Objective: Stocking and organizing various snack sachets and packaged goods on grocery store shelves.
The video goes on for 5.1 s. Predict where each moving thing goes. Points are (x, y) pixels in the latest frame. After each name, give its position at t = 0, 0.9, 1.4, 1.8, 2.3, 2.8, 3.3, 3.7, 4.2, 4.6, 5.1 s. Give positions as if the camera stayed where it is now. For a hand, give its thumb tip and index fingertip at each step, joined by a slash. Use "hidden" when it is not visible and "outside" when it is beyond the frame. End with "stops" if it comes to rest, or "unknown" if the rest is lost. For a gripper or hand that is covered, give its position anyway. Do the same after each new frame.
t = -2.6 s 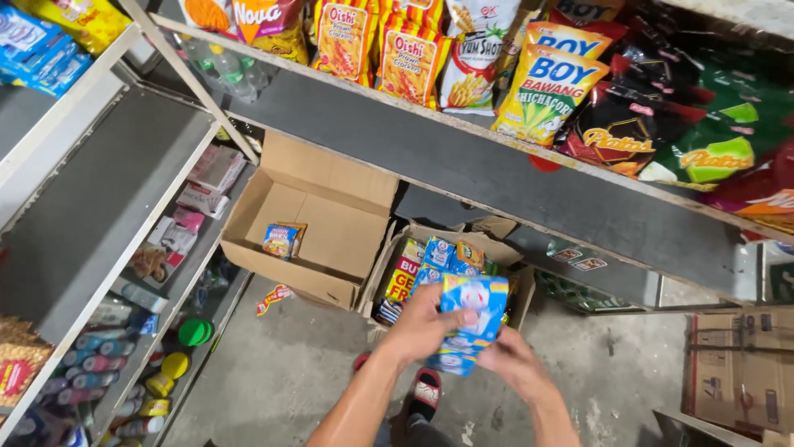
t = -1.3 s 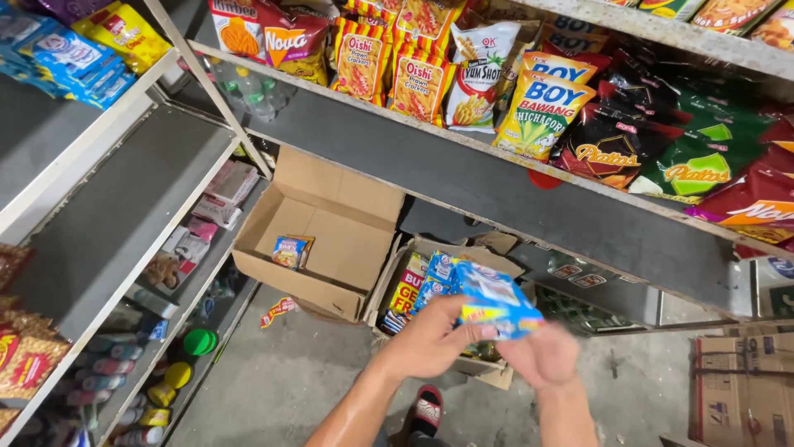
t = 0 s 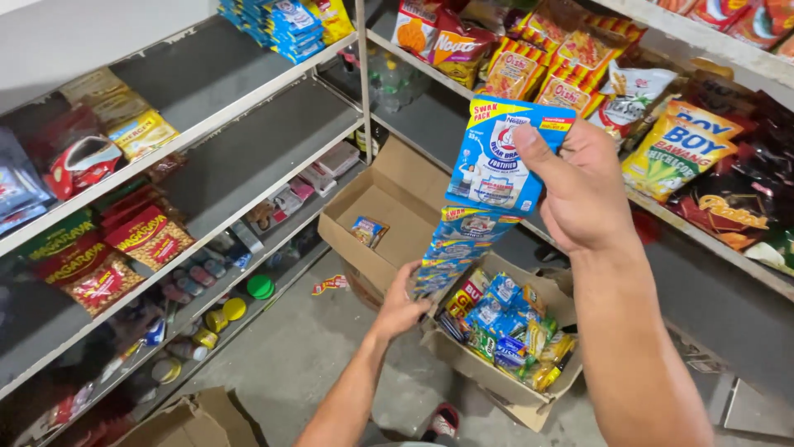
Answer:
blue Bear Brand sachet strip: (478, 217) (327, 176) (376, 156) (387, 228) (379, 245) (284, 202) (259, 185) (270, 121) (270, 72) (261, 56) (266, 59)
left hand: (427, 299)/(421, 263) (346, 287)/(361, 284) (374, 274)/(385, 252) (374, 251)/(371, 240) (357, 237)/(361, 222) (273, 139)/(282, 152) (182, 158)/(155, 158) (249, 108)/(260, 116) (236, 48)/(246, 50) (238, 75)/(238, 78) (247, 68)/(240, 62)
right hand: (522, 131)/(504, 124) (378, 65)/(365, 68) (406, 49)/(396, 47) (435, 183)/(434, 180) (393, 229)/(389, 241) (317, 222)/(313, 210) (280, 182)/(277, 170) (268, 101)/(265, 108) (269, 81)/(271, 58) (270, 82)/(272, 56) (282, 91)/(276, 64)

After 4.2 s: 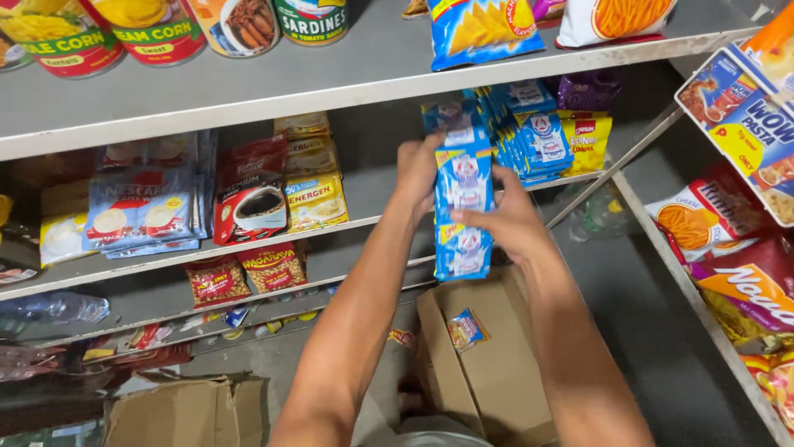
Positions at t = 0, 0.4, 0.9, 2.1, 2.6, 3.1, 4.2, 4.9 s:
blue Bear Brand sachet strip: (464, 199) (465, 138) (469, 141) (488, 140) (469, 130) stops
left hand: (442, 129)/(451, 131) (427, 124)/(425, 123) (440, 120)/(438, 107) (470, 118)/(472, 95) (480, 177)/(476, 139) (467, 276)/(471, 251) (586, 435)/(574, 433) outside
right hand: (455, 211)/(476, 169) (456, 185)/(478, 154) (463, 195)/(477, 161) (456, 197)/(476, 162) (461, 251)/(478, 222) (433, 357)/(446, 344) (685, 328)/(671, 331) outside

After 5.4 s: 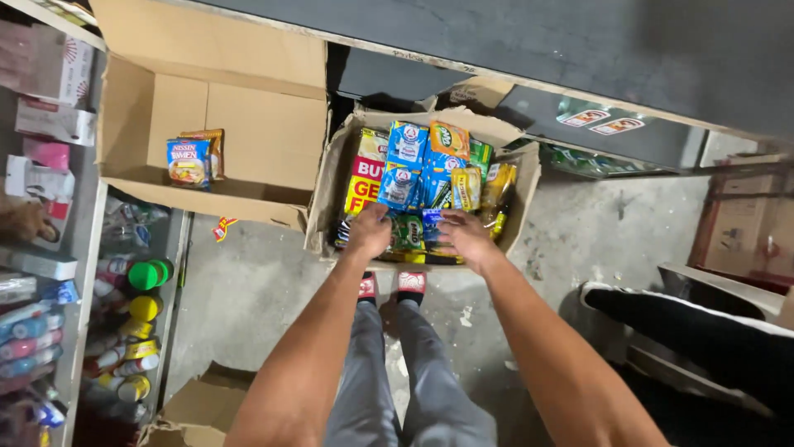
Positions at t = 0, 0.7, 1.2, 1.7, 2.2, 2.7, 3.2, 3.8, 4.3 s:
blue Bear Brand sachet strip: (402, 168) (416, 169) (433, 283) (470, 285) (543, 320) outside outside hidden outside
left hand: (388, 218)/(385, 208) (414, 196)/(404, 192) (436, 308)/(431, 299) (457, 258)/(479, 255) (549, 423)/(547, 387) outside outside unknown
right hand: (439, 224)/(440, 215) (439, 190)/(423, 198) (433, 234)/(423, 235) (478, 328)/(463, 308) (612, 332)/(558, 309) outside unknown

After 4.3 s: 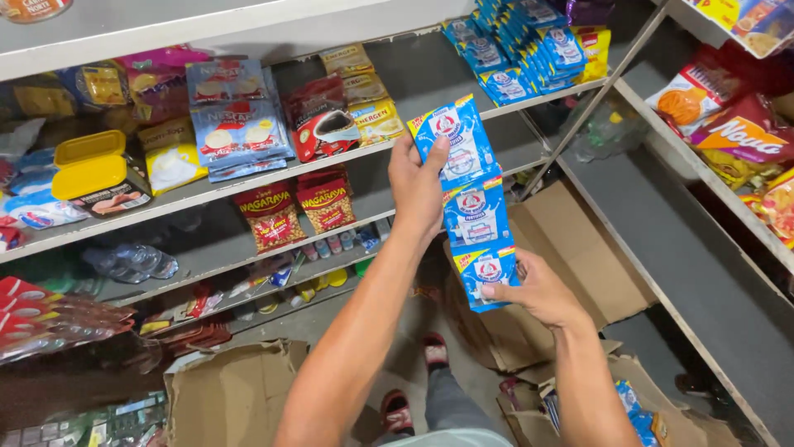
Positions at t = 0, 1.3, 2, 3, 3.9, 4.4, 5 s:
blue Bear Brand sachet strip: (469, 205) (487, 94) (498, 83) (492, 47) stops
left hand: (444, 142)/(431, 130) (452, 59)/(450, 53) (487, 36)/(476, 30) (588, 307)/(611, 288) (644, 365)/(642, 355) (610, 356)/(612, 357) (626, 358)/(620, 351)
right hand: (485, 293)/(479, 261) (525, 101)/(529, 86) (529, 108)/(536, 96) (636, 296)/(595, 266) (691, 397)/(667, 382) (634, 388)/(629, 386) (641, 376)/(634, 373)

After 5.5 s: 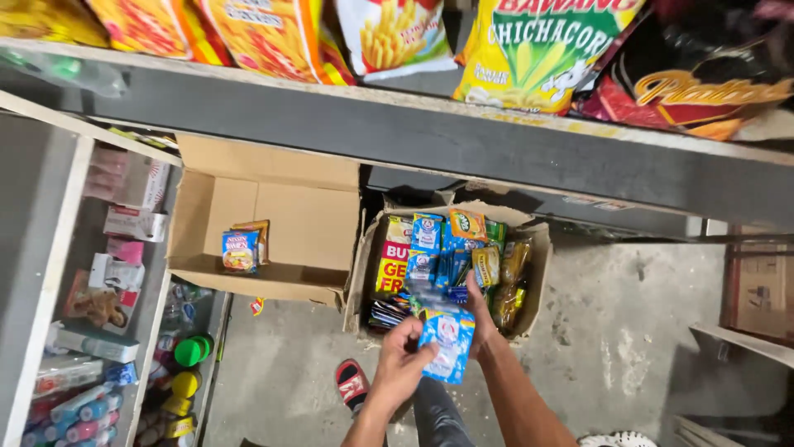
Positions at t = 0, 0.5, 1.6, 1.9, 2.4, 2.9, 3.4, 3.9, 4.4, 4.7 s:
blue Bear Brand sachet strip: (443, 333) (454, 323) (508, 358) outside outside outside outside outside outside outside
left hand: (437, 347)/(427, 345) (462, 375)/(451, 376) outside outside outside outside outside outside outside outside
right hand: (473, 273)/(429, 291) (483, 275)/(445, 301) outside/(542, 420) outside outside outside outside outside outside outside

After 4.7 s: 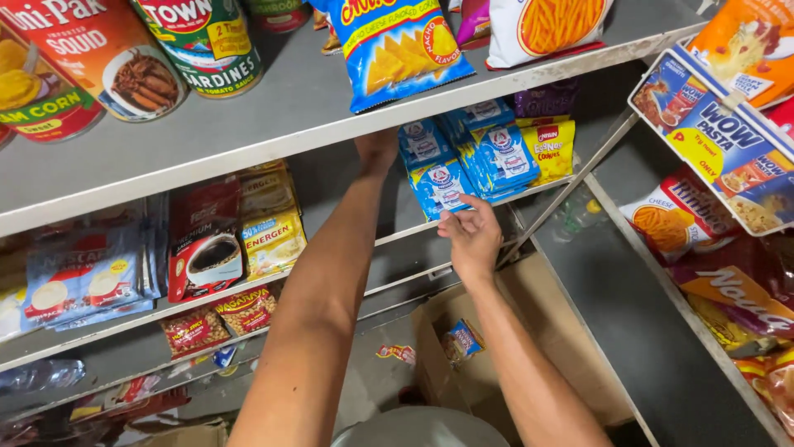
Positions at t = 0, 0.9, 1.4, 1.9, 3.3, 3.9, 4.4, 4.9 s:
blue Bear Brand sachet strip: (432, 168) (429, 159) (424, 128) stops
blue Bear Brand sachet strip: outside outside outside outside outside (551, 439) outside outside
left hand: (396, 113)/(381, 103) (392, 136)/(387, 123) (526, 380)/(544, 339) outside/(495, 412) outside outside/(574, 446) outside outside
right hand: (445, 214)/(460, 197) (431, 244)/(436, 210) (519, 288)/(478, 275) outside/(474, 426) outside outside outside outside

